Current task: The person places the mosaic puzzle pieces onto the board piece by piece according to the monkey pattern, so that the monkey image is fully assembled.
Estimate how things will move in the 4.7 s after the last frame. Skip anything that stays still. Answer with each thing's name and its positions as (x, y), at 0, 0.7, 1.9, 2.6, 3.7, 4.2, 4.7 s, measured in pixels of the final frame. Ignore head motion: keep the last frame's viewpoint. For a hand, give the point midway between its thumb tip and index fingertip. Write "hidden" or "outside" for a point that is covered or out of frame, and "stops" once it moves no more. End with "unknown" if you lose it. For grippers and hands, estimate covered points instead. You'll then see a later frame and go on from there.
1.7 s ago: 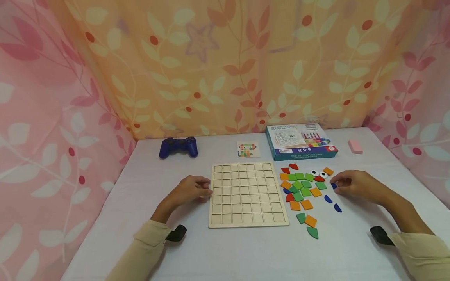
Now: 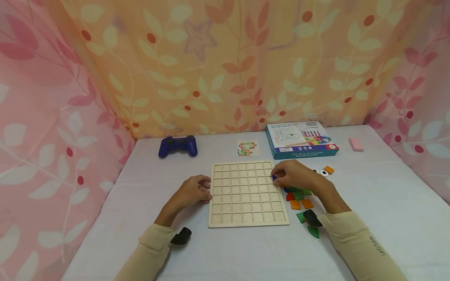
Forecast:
orange square tile: (329, 169) (329, 169) hidden hidden (329, 169) (322, 166) (307, 166)
right hand: (272, 181) (268, 180) (288, 169) (325, 166) (331, 171) (324, 169) (305, 169)

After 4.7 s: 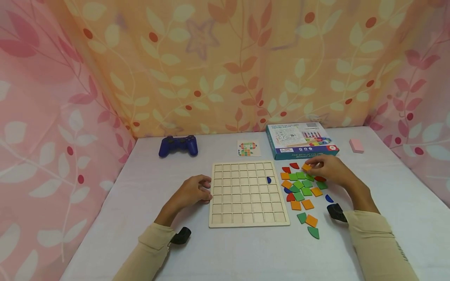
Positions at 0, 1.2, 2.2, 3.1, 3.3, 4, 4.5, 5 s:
orange square tile: (307, 167) (263, 179) stops
right hand: (306, 170) (263, 180) (265, 177) (291, 165) (295, 165) (297, 168) stops

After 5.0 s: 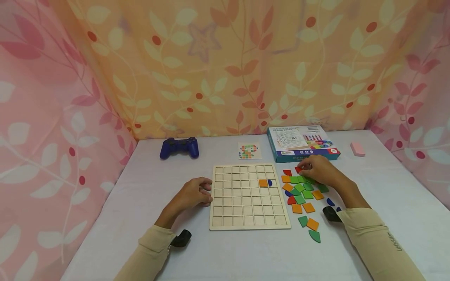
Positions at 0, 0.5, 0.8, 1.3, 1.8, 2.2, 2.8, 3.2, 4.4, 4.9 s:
red quarter-circle tile: (298, 169) (295, 169) (286, 168) (270, 171) (263, 173) (261, 174) stops
right hand: (298, 172) (294, 172) (285, 172) (269, 174) (262, 175) (260, 175) (265, 173) (277, 168) (288, 170) (284, 171)

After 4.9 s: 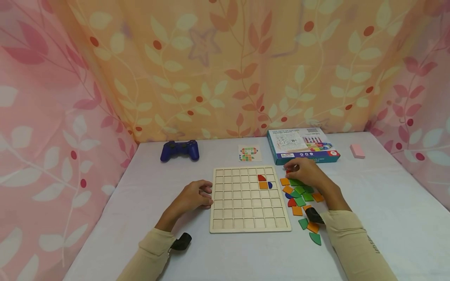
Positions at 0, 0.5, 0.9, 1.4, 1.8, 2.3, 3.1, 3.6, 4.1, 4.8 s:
red quarter-circle tile: (288, 171) (289, 172) (284, 170) (272, 176) (264, 183) (264, 188) (264, 193) stops
right hand: (284, 173) (286, 174) (281, 173) (269, 179) (262, 186) (261, 192) (263, 192) (263, 189) (281, 181) (316, 189)

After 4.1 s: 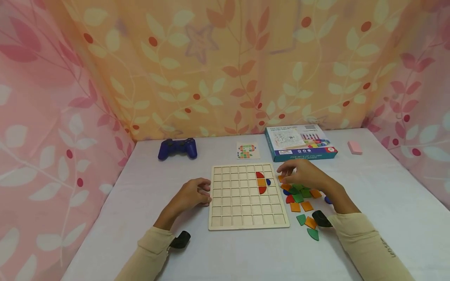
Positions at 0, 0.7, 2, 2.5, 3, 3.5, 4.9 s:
green square tile: (321, 187) (320, 186) (314, 185) (297, 184) (278, 184) (263, 184) (254, 191)
right hand: (279, 179) (314, 185) (313, 188) (295, 185) (277, 185) (262, 186) (254, 189)

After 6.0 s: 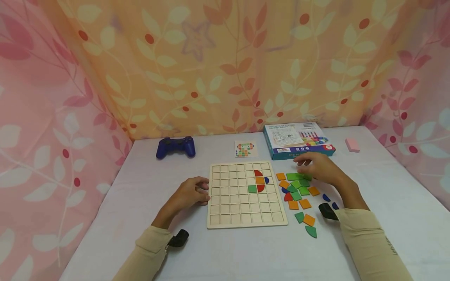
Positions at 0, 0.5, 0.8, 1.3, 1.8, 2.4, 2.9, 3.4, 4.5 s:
round white eye tile: (312, 171) (312, 171) (312, 171) (312, 168) (309, 166) (289, 168) (270, 175) (256, 180) (251, 181)
right hand: (295, 168) (310, 168) (310, 169) (310, 169) (307, 168) (285, 171) (268, 176) (254, 181) (250, 182)

